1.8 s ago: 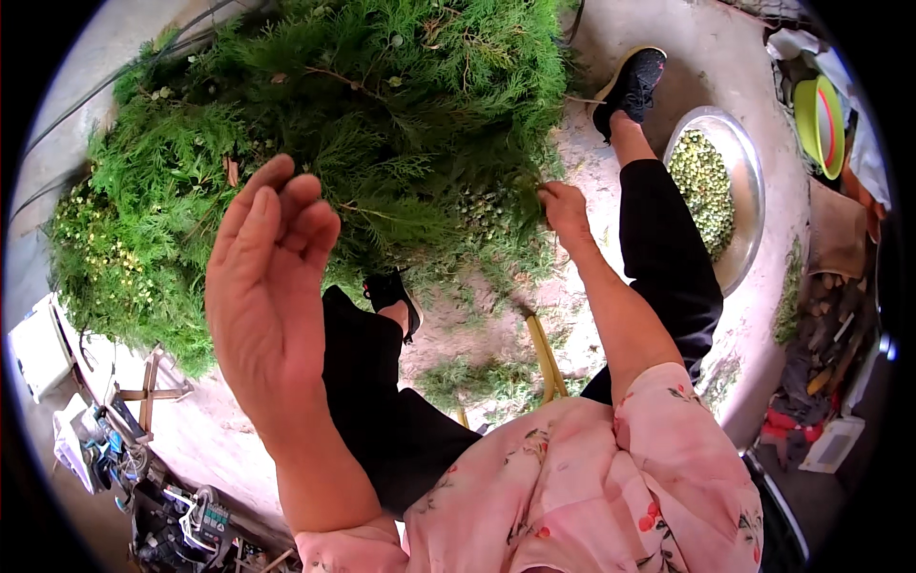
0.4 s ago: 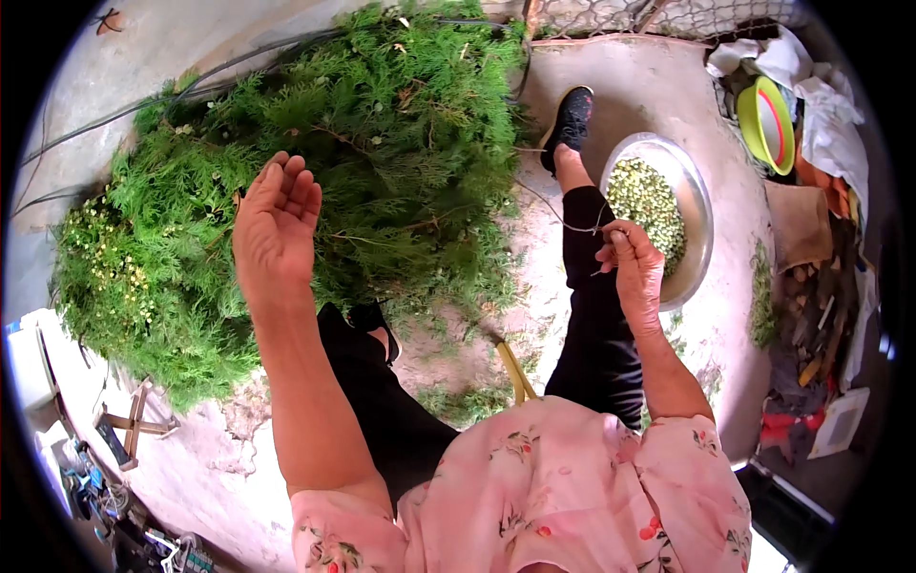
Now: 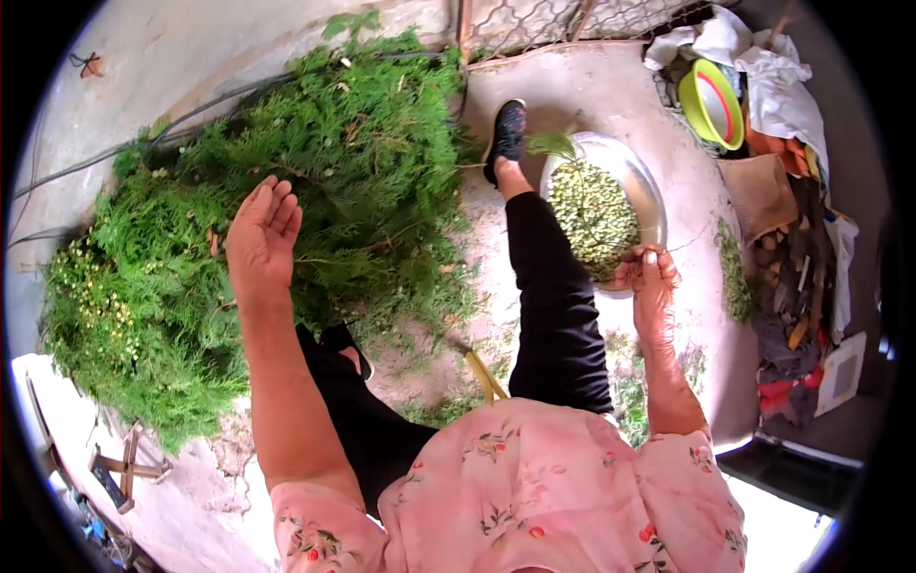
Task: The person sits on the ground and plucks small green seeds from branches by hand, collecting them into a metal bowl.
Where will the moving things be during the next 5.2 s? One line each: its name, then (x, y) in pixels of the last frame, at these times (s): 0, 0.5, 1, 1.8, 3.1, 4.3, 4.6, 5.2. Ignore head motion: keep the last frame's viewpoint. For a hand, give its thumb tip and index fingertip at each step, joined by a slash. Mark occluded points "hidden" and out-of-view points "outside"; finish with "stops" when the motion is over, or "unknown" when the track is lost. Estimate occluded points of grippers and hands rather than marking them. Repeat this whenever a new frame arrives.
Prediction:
thin twig with green tuft: (615, 236) (691, 244) (684, 283) hidden hidden hidden hidden hidden
leafy green cypress branch: hidden hidden hidden hidden (361, 144) (388, 320) (400, 313) (394, 315)
left hand: (262, 188)/(269, 180) (289, 185)/(297, 178) (282, 193)/(289, 186) (220, 213)/(226, 206) (367, 236)/(368, 228) (397, 335)/(404, 324) (390, 335)/(404, 330) (431, 338)/(423, 320)
right hand: (649, 249)/(638, 249) (750, 258)/(734, 256) (770, 321)/(764, 317) (511, 204)/(509, 193) (390, 221)/(385, 202) (440, 327)/(435, 322) (506, 283)/(492, 271) (436, 330)/(430, 310)

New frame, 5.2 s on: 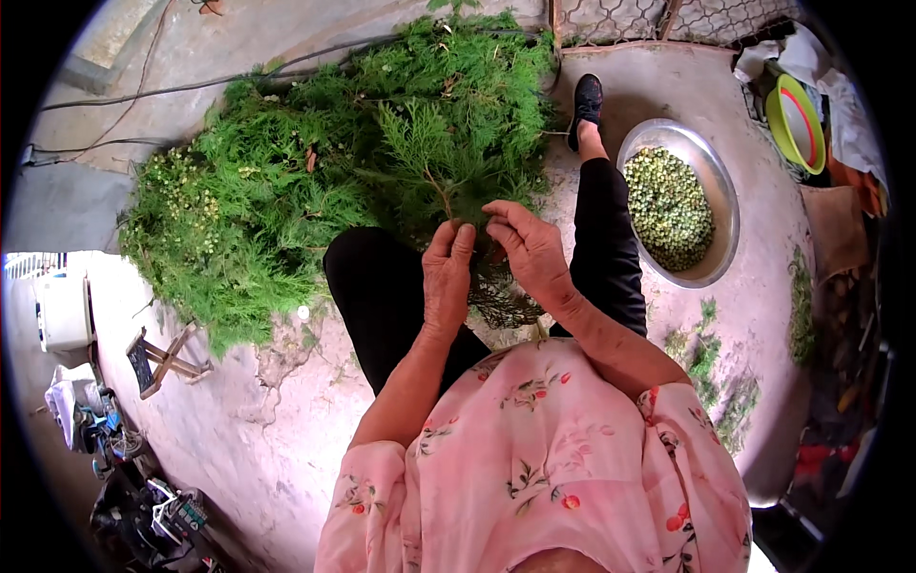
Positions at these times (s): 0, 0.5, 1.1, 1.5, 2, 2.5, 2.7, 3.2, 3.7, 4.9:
leafy green cypress branch: (455, 208) (454, 210) (497, 209) (511, 213) (507, 223) (500, 215) (494, 217) (499, 219) (512, 233) (430, 248)
left hand: (483, 233)/(481, 221) (466, 231)/(468, 227) (492, 258)/(495, 250) (497, 258)/(499, 253) (480, 231)/(487, 224) (480, 236)/(486, 233) (475, 236)/(480, 233) (501, 244)/(502, 241) (461, 219)/(471, 212) (452, 229)/(467, 226)
right hand: (490, 230)/(488, 211) (540, 185)/(521, 186) (518, 189)/(518, 194) (527, 205)/(534, 202) (692, 186)/(697, 172) (559, 217)/(553, 212) (548, 228)/(550, 226) (544, 228)/(546, 220) (599, 200)/(593, 188) (461, 233)/(450, 220)

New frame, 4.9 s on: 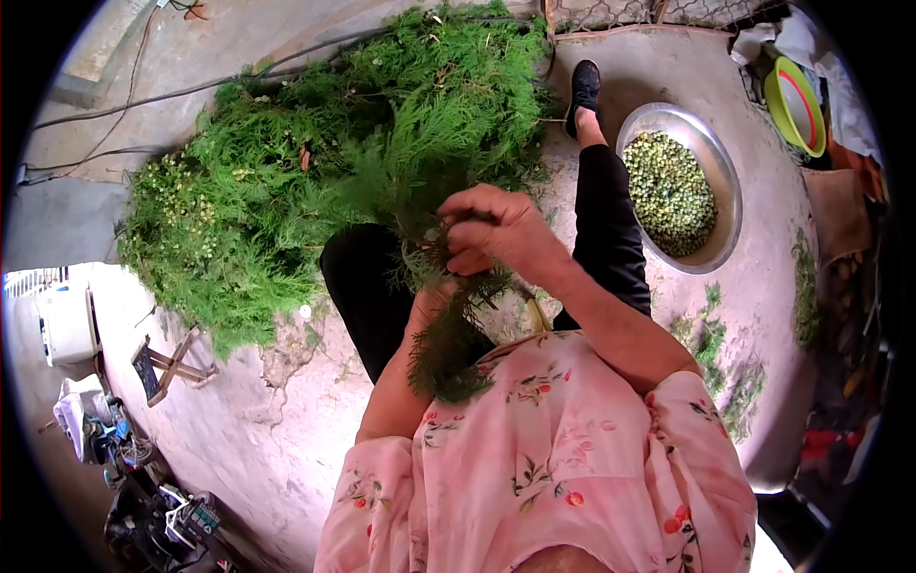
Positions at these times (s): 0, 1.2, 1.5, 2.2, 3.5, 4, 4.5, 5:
leafy green cypress branch: (426, 244) (460, 186) (460, 185) (485, 201) (488, 189) (461, 186) (421, 186) (407, 191)
left hand: (448, 223)/(464, 219) (482, 209)/(483, 200) (489, 216)/(491, 209) (471, 208)/(479, 188) (512, 221)/(511, 211) (480, 213)/(478, 205) (424, 195)/(450, 190) (425, 191)/(459, 195)
right hand: (458, 227)/(446, 215) (517, 183)/(501, 171) (501, 201)/(487, 191) (705, 175)/(708, 165) (524, 219)/(524, 215) (614, 174)/(615, 168) (718, 180)/(729, 170) (474, 268)/(480, 243)

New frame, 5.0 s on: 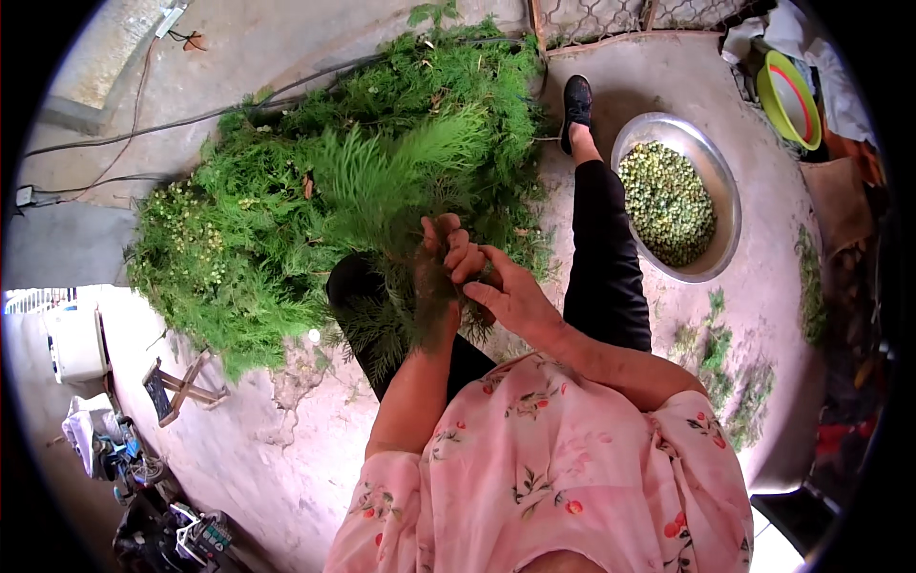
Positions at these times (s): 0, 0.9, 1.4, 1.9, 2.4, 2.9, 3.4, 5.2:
leafy green cypress branch: (404, 222) (758, 346) hidden hidden hidden hidden hidden hidden
left hand: (421, 221)/(453, 224) (441, 223)/(453, 223) (314, 154)/(328, 147) (313, 158)/(327, 155) (313, 151)/(324, 148) (326, 144)/(336, 141) (328, 151)/(339, 147) (486, 268)/(487, 273)
right hand: (470, 294)/(476, 269) (750, 382)/(745, 382) (714, 279)/(717, 269) (505, 191)/(510, 186) (612, 162)/(610, 158) (766, 413)/(766, 419) (569, 228)/(566, 227) (522, 223)/(506, 228)

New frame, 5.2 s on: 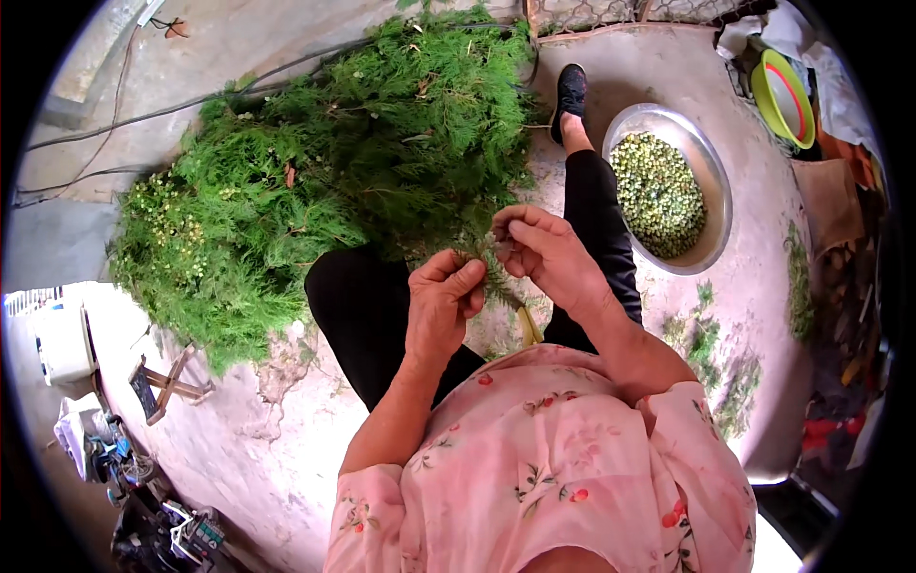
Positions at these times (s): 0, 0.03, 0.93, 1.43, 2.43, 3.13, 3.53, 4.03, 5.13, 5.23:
small cypress sprig: (490, 266) (491, 269) (497, 284) hidden hidden hidden hidden hidden hidden hidden
left hand: (479, 262)/(480, 267) (482, 264)/(483, 269) (488, 274)/(487, 278) (516, 296)/(519, 300) (429, 208)/(430, 181) (449, 218)/(453, 186) (439, 207)/(445, 178) (433, 202)/(437, 177) stops
right hand: (518, 216)/(500, 220) (518, 219)/(500, 226) (502, 275)/(491, 268) (583, 225)/(578, 220) (531, 187)/(531, 183) (531, 167)/(534, 165) (619, 152)/(622, 142) (489, 251)/(497, 238) (483, 216)/(491, 216) (493, 206)/(497, 210)

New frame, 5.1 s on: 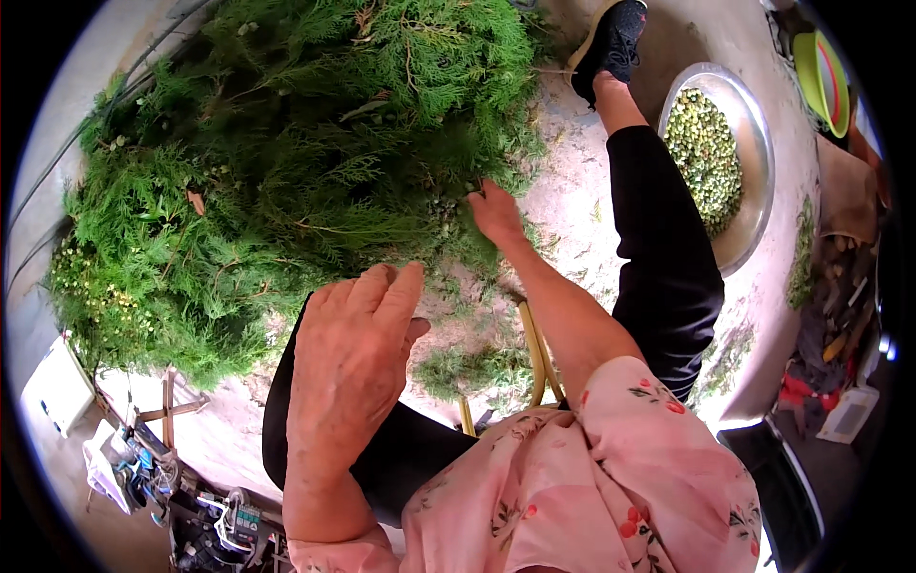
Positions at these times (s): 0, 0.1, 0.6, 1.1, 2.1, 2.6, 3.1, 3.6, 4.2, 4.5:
long cypress branch with brown stem: (451, 193) (464, 191) (305, 364) (217, 546) (154, 137) (78, 140) stops
cypress branch with yellowish seeds: hidden hidden hidden hidden (230, 181) (230, 181) (164, 147) hidden (115, 203) (151, 174)
left hand: (418, 320)/(420, 266) (413, 312)/(412, 260) (313, 260)/(299, 218) (231, 242)/(220, 203) (156, 255)/(162, 228) (143, 270)/(149, 243) (145, 256)/(152, 229) (136, 222)/(187, 159) (210, 175)/(208, 155) (304, 176)/(297, 151)
right hand: (473, 193)/(482, 188) (487, 188)/(492, 187) (504, 158)/(505, 171) (541, 124)/outside (452, 105)/(464, 67) (297, 114)/(291, 64) outside (241, 253)/(204, 231) (329, 291)/(284, 289) (318, 103)/(285, 73)

